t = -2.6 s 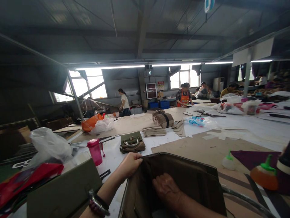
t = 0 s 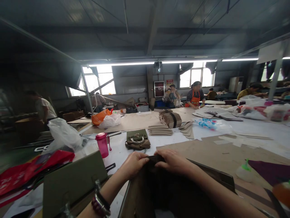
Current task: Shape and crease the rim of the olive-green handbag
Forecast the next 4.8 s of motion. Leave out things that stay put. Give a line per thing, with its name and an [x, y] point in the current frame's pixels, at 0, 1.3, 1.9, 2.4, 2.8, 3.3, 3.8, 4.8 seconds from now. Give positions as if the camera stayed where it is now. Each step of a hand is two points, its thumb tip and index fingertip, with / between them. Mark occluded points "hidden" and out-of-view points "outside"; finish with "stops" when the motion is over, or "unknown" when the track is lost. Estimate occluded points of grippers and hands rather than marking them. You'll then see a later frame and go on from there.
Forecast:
open olive-green handbag: [174, 191] [177, 188] [177, 185] [178, 186] [179, 188] [178, 191] [179, 190] [179, 181]
right hand: [157, 166]/[155, 159] [157, 161]/[159, 162] [156, 162]/[158, 163] [157, 161]/[158, 163] [161, 161]/[160, 162] [167, 162]/[164, 159] [165, 158]/[166, 160] [165, 157]/[168, 161]

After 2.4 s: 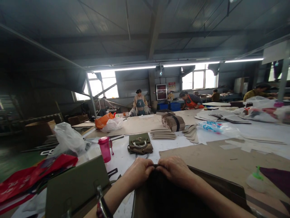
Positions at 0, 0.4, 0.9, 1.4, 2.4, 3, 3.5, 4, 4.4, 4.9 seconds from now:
open olive-green handbag: [182, 196] [183, 198] [182, 202] [184, 201] [183, 190] [188, 207] [192, 185] [185, 207] [186, 206] [184, 204]
left hand: [152, 168]/[153, 174] [152, 168]/[152, 175] [153, 165]/[154, 170] [152, 168]/[154, 169] [152, 168]/[153, 173] [154, 159]/[149, 170] unknown
right hand: [159, 168]/[160, 170] [163, 167]/[163, 169] [170, 169]/[166, 165] [167, 164]/[169, 167] [168, 163]/[171, 167] [174, 150]/[171, 160] [171, 172]/[167, 167] [165, 166]/[166, 167] [157, 168]/[157, 163] [149, 165]/[151, 166]

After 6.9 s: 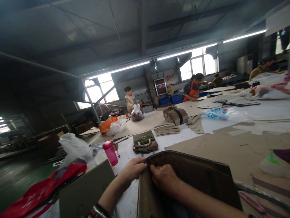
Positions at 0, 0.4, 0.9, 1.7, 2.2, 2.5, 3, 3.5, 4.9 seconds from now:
open olive-green handbag: [186, 187] [187, 187] [190, 187] [191, 187] [187, 187] [185, 184] [191, 182] [194, 184] [168, 199]
right hand: [154, 176]/[152, 172] [155, 176]/[153, 172] [154, 177]/[153, 172] [160, 184]/[156, 181] [158, 160]/[159, 160] [154, 160]/[157, 159] [152, 157]/[154, 157] [153, 156]/[155, 157] [163, 160]/[159, 162]

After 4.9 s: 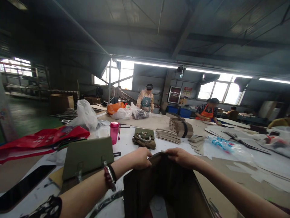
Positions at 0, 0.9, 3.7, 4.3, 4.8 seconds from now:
open olive-green handbag: [165, 189] [205, 212] outside [220, 216] outside
left hand: [151, 165]/[155, 164] [174, 179]/[180, 174] unknown
right hand: [168, 158]/[163, 158] [176, 177]/[174, 181] [179, 173]/[178, 174] [180, 164]/[177, 177] [182, 171]/[182, 175]

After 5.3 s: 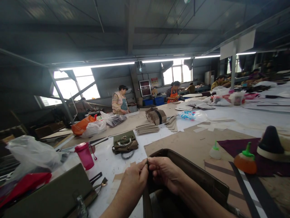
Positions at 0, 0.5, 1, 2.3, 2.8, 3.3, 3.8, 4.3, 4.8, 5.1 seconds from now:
open olive-green handbag: [184, 187] [183, 187] [182, 185] [175, 185] [171, 186] [171, 188] [170, 188] [171, 182] [172, 180] [171, 177]
left hand: [148, 164]/[152, 171] [147, 164]/[151, 173] [147, 162]/[149, 173] [142, 166]/[145, 169] [141, 165]/[140, 171] [142, 163]/[142, 168] [142, 163]/[143, 167] [142, 164]/[143, 167] [142, 164]/[146, 166] [142, 162]/[145, 163]
right hand: [149, 161]/[150, 165] [148, 162]/[151, 166] [149, 164]/[151, 167] [151, 167]/[148, 167] [149, 178]/[144, 177] [146, 182]/[145, 174] [147, 182]/[145, 181] [147, 167]/[145, 167] [146, 170]/[143, 168] [146, 172]/[142, 168]

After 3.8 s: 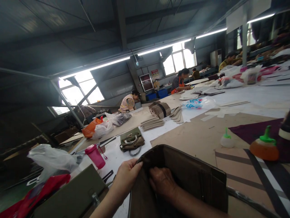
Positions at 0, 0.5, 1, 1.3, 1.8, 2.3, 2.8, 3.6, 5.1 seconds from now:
open olive-green handbag: [177, 184] [177, 179] [177, 177] [176, 173] [174, 170] [169, 172] [166, 172] [165, 164] [166, 160]
left hand: [144, 163]/[146, 165] [144, 163]/[146, 165] [144, 163]/[148, 164] [143, 161]/[148, 161] [139, 159]/[144, 161] [137, 170]/[140, 160] [133, 167]/[141, 166] [137, 159]/[137, 165] [136, 156]/[138, 162]
right hand: [153, 179]/[151, 177] [151, 164]/[149, 165] [150, 168]/[147, 166] [151, 169]/[147, 166] [148, 167]/[145, 166] [141, 159]/[137, 158] [143, 158]/[139, 158] [143, 156]/[138, 155] [142, 150]/[137, 146]

